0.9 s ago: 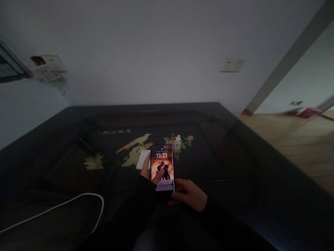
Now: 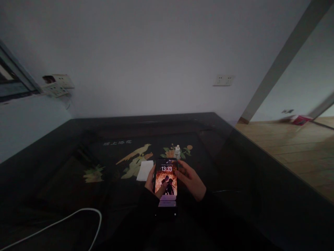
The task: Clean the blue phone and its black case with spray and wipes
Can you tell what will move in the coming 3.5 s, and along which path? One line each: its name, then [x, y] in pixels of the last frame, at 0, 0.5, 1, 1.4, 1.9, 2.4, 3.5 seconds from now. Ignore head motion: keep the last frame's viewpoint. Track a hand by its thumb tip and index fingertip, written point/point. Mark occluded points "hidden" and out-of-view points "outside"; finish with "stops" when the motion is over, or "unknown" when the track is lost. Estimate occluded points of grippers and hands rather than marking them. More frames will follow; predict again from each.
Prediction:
blue smartphone: [166, 187] [164, 179] [166, 168] stops
black phone case: [166, 188] [164, 180] [166, 169] stops
white wipe: [145, 171] [145, 171] [145, 171] [145, 171] [145, 171] [145, 171] [183, 172]
left hand: [168, 181]/[157, 165] [165, 172]/[157, 161] [165, 165]/[160, 155] unknown
right hand: [176, 171]/[173, 161] [173, 184]/[173, 169] [174, 172]/[171, 162] [174, 170]/[171, 163] [172, 170]/[170, 162] [179, 171]/[175, 163] [186, 170]/[185, 160]

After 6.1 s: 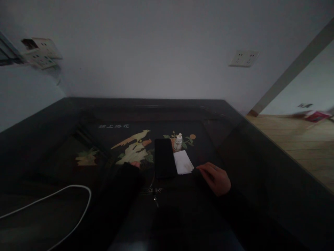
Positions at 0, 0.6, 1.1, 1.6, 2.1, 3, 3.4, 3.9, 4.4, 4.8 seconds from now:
right hand: [201, 171]/[196, 170] [198, 169]/[194, 169] [198, 168]/[193, 168] [181, 167]/[175, 161] [175, 165]/[170, 158] [175, 166]/[170, 158] [176, 165]/[170, 158] [175, 167]/[171, 161] [175, 166]/[170, 156] [175, 167]/[171, 155]

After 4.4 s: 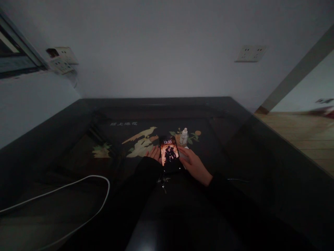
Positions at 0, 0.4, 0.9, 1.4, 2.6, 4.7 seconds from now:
blue smartphone: [170, 153] [170, 153] [170, 153] [170, 153] [165, 158] [172, 180]
black phone case: [170, 154] [170, 154] [170, 154] [170, 154] [165, 158] [173, 181]
left hand: [160, 156]/[160, 148] [159, 157]/[160, 148] [159, 157]/[160, 148] [160, 156]/[160, 148] [165, 168]/[155, 145] [162, 202]/[175, 174]
right hand: [181, 158]/[177, 148] [181, 159]/[177, 147] [182, 158]/[176, 150] [181, 158]/[176, 148] [188, 158]/[183, 149] [197, 169]/[189, 159]

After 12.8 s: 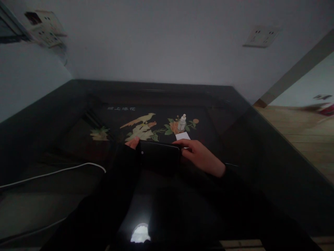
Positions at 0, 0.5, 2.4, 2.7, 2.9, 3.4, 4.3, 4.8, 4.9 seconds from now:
blue smartphone: [160, 156] [160, 145] [173, 153] [173, 154] [173, 154] [176, 153] [164, 139] stops
black phone case: [160, 155] [160, 144] [172, 152] [171, 153] [171, 153] [171, 148] [153, 141] [147, 139] [146, 138]
right hand: [182, 149]/[171, 145] [180, 139]/[179, 126] [191, 133]/[191, 132] unknown

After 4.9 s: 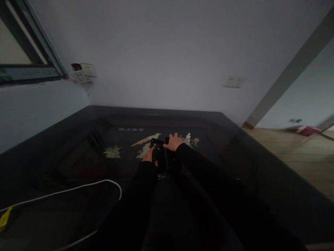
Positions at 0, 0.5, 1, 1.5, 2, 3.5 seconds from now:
left hand: [156, 161]/[152, 147] [156, 164]/[154, 155] [157, 163]/[154, 154] [158, 163]/[157, 153] [189, 145]/[183, 137] [189, 143]/[184, 141]
right hand: [166, 142]/[170, 137] [168, 144]/[171, 139] [169, 144]/[172, 141] [186, 132]/[184, 131] [188, 136]/[190, 136] [190, 134]/[186, 134]

